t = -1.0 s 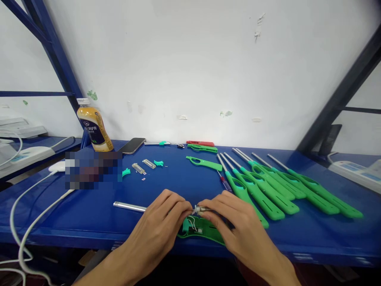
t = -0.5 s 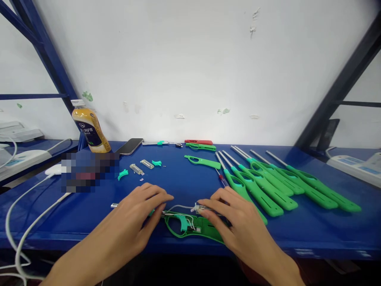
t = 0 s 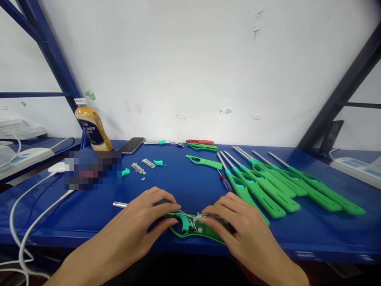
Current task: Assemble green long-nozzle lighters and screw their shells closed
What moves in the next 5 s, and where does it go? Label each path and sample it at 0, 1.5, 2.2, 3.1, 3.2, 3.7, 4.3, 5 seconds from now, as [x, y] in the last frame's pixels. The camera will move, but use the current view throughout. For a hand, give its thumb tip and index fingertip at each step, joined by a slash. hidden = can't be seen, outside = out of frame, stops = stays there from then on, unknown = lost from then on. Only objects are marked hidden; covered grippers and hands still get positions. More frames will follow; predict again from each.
clear fuel tank: [208, 218] [211, 226] [210, 225] [209, 217] stops
left hand: [173, 216]/[182, 213] [159, 217]/[184, 222] [183, 241]/[203, 224] [187, 230]/[199, 221] [187, 230]/[199, 220] [188, 230]/[198, 217] [183, 228]/[200, 219] [183, 227]/[199, 220]
right hand: [205, 217]/[202, 219] [205, 223]/[202, 228] [206, 222]/[205, 230] [212, 213]/[209, 226] [213, 214]/[208, 226] [207, 175]/[207, 177] [211, 213]/[214, 226] [201, 165]/[199, 157]

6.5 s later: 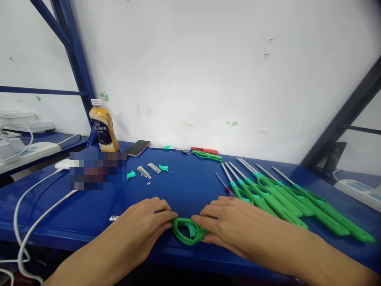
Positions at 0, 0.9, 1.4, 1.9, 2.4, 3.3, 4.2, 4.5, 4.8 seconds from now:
green long-nozzle lighter body: [181, 228] [182, 229] [179, 229] [187, 224] [188, 228] [190, 220] [178, 218] stops
green lighter cover shell: [199, 230] [200, 232] [197, 231] [205, 232] [209, 236] [209, 224] [201, 223] stops
left hand: [166, 221]/[180, 224] [166, 222]/[174, 230] [156, 224]/[159, 225] [156, 217]/[181, 210] [159, 218]/[186, 215] [173, 221]/[191, 213] [150, 187]/[155, 182] [158, 174]/[162, 174] [170, 174]/[171, 168]
right hand: [205, 241]/[195, 231] [204, 244]/[190, 225] [205, 242]/[188, 224] [204, 246]/[195, 218] [207, 251]/[197, 220] [213, 227]/[207, 229] [230, 203]/[223, 199] [228, 195]/[222, 192] [229, 194]/[223, 193]

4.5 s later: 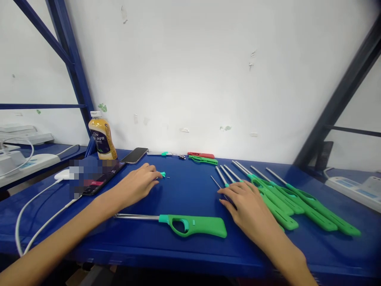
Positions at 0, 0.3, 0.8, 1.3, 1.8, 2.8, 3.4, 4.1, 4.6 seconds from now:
green long-nozzle lighter body: [176, 223] [176, 223] [175, 221] [181, 215] [178, 214] [175, 213] [174, 214] [176, 212] [177, 212]
small red and blue screwdriver: [222, 191] [221, 192] [223, 195] [219, 192] [225, 193] [233, 195] [241, 191] [247, 196] [247, 200]
tiny screw: [168, 177] [170, 176] [179, 179] [192, 184] [210, 190] hidden hidden hidden hidden
left hand: [156, 180]/[160, 180] [168, 179]/[169, 174] [167, 177]/[167, 180] [189, 205]/[197, 211] [206, 197]/[209, 205] [213, 215]/[215, 223] [214, 215]/[217, 222] [212, 212]/[218, 220] [214, 215]/[220, 223]
right hand: [223, 198]/[218, 195] [224, 197]/[218, 196] [208, 230]/[196, 221] [216, 196]/[211, 196] [228, 193]/[228, 195] [230, 182]/[222, 180] [245, 178]/[240, 174] [249, 188]/[245, 180] [246, 192]/[243, 182]

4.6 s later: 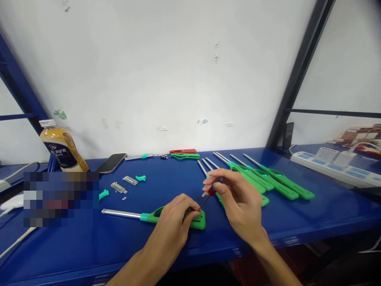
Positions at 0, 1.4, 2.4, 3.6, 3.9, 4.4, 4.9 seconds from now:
green long-nozzle lighter body: [157, 216] [159, 215] [162, 213] [161, 216] [158, 221] [138, 232] [140, 232]
small red and blue screwdriver: [212, 191] [211, 191] [214, 190] [208, 198] [207, 193] [189, 195] [188, 198]
left hand: [195, 210]/[200, 217] [200, 211]/[205, 221] [202, 215]/[205, 224] [207, 232]/[211, 223] [206, 229]/[209, 219] [178, 227]/[191, 215] [178, 232]/[192, 221]
right hand: [215, 183]/[209, 174] [210, 183]/[201, 171] [216, 177]/[207, 161] [209, 190]/[194, 182] [202, 190]/[196, 179] [183, 198]/[177, 183] [187, 197]/[181, 186]

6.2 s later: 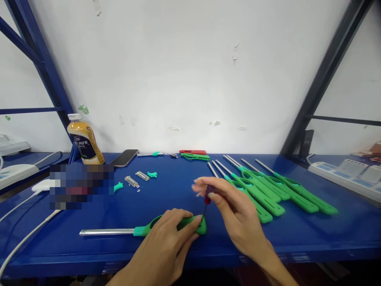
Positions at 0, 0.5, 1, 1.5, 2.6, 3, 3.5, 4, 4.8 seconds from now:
green long-nozzle lighter body: [152, 226] [153, 227] [152, 227] [152, 227] [152, 227] [159, 230] [212, 208] [222, 199] [222, 198]
small red and blue screwdriver: [207, 199] [209, 197] [207, 199] [207, 202] [207, 201] [253, 200] [304, 216] [289, 208] [192, 212]
left hand: [190, 231]/[203, 222] [191, 232]/[203, 222] [191, 231]/[204, 221] [191, 232]/[203, 222] [193, 231]/[203, 221] [198, 238]/[211, 228] [251, 260]/[251, 248] [245, 233]/[251, 234] unknown
right hand: [211, 194]/[199, 182] [207, 194]/[201, 182] [206, 198]/[197, 182] [209, 195]/[199, 184] [207, 200]/[195, 189] [258, 194]/[267, 178] [332, 216]/[332, 205] [312, 210]/[316, 202] [192, 232]/[177, 236]

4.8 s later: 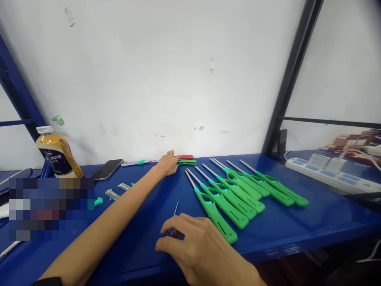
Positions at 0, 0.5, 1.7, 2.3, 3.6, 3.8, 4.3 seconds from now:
small red and blue screwdriver: [173, 222] [178, 211] [185, 202] stops
green lighter half shell: [181, 162] [182, 161] [139, 221] [139, 214] stops
green lighter half shell: [182, 164] [183, 164] [139, 237] [137, 239] [139, 240] [139, 241] [138, 245]
metal nozzle with teal collar and wires: [142, 162] [142, 162] [142, 162] [142, 162] [103, 211] [81, 262] [88, 263]
right hand: [173, 244]/[157, 251] [166, 240]/[165, 241] [182, 218]/[172, 219] [170, 238]/[165, 240] [171, 237]/[167, 240] stops

